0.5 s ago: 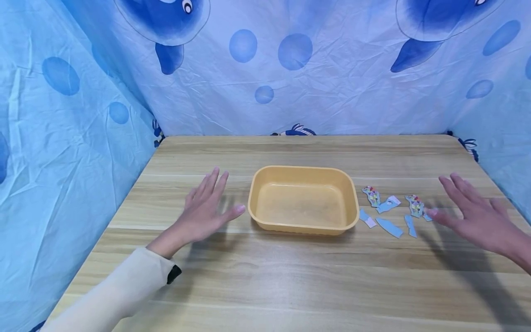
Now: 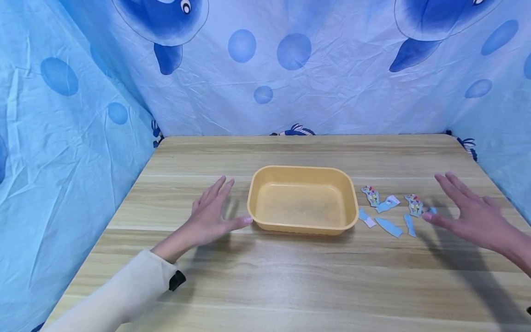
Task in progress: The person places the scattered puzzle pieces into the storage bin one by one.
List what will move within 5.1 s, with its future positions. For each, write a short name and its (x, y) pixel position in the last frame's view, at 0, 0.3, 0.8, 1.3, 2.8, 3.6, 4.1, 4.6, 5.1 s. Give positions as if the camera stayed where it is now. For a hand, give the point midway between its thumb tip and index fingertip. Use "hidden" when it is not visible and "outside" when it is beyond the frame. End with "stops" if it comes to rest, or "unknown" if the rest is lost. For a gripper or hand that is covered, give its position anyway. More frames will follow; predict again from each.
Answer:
left hand: (237, 198) (241, 203) (247, 207) (249, 207) (256, 206) stops
right hand: (431, 194) (427, 194) (423, 194) (420, 194) (422, 202) (424, 202) (421, 204) (416, 203) (414, 204)

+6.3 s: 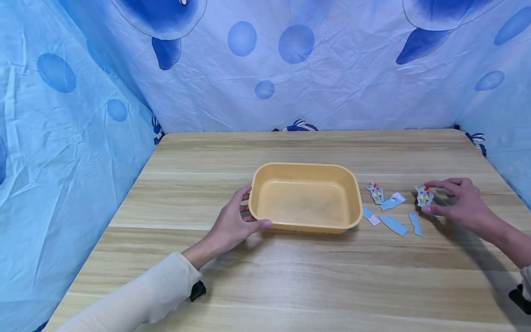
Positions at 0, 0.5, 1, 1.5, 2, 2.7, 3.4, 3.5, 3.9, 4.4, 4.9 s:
colorful patterned puzzle piece: (424, 196) (424, 191) (423, 186) (418, 176) (406, 169) (390, 165) (363, 159) (360, 157) (339, 152) (322, 154) (306, 154)
right hand: (424, 195) (424, 188) (422, 183) (417, 174) (405, 167) (388, 163) (361, 158) (357, 157) (337, 152) (319, 153) (302, 154)

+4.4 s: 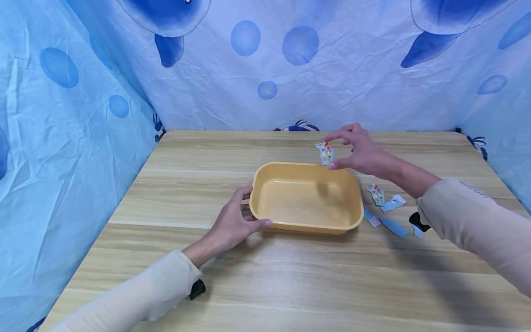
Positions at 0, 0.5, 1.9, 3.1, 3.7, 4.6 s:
colorful patterned puzzle piece: (325, 153) (309, 153) (279, 171) (273, 182) (275, 194) (275, 194)
right hand: (323, 153) (306, 153) (276, 173) (268, 184) (267, 183) (277, 178)

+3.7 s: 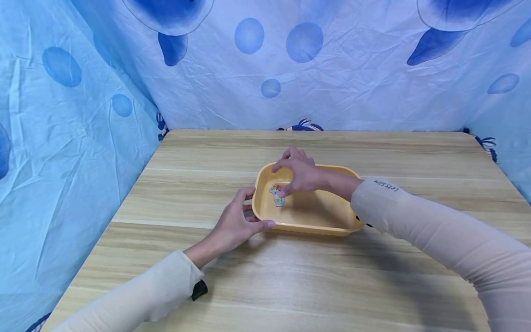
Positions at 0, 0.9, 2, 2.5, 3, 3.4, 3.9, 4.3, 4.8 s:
right hand: (271, 184) (280, 179) (309, 165) (324, 162) (346, 162) (365, 162) (389, 165) (406, 167) (420, 171)

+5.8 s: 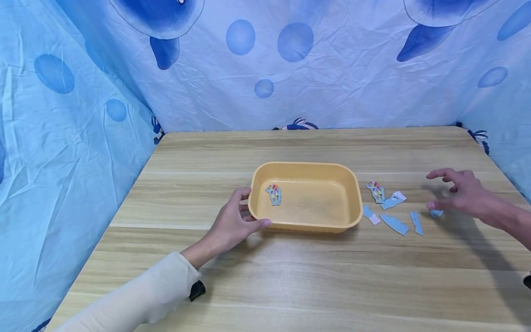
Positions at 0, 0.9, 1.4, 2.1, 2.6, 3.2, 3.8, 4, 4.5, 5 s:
small blue puzzle piece with dark back: (436, 213) (436, 213) (437, 209) (434, 207) (434, 200) (432, 187) (421, 177) (416, 171) (395, 160) (370, 156)
right hand: (427, 191) (435, 205) (441, 209) (438, 209) (437, 201) (433, 186) (421, 177) (415, 169) (392, 160) (367, 156)

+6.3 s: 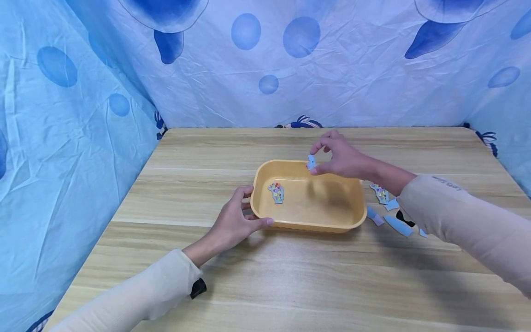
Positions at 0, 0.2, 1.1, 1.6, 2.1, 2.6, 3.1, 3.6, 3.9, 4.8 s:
small blue puzzle piece with dark back: (311, 162) (303, 167) (279, 184) stops
right hand: (308, 164) (300, 167) (286, 174) (289, 175) (303, 171) (329, 161) (348, 155) (368, 154) (378, 158) (408, 173)

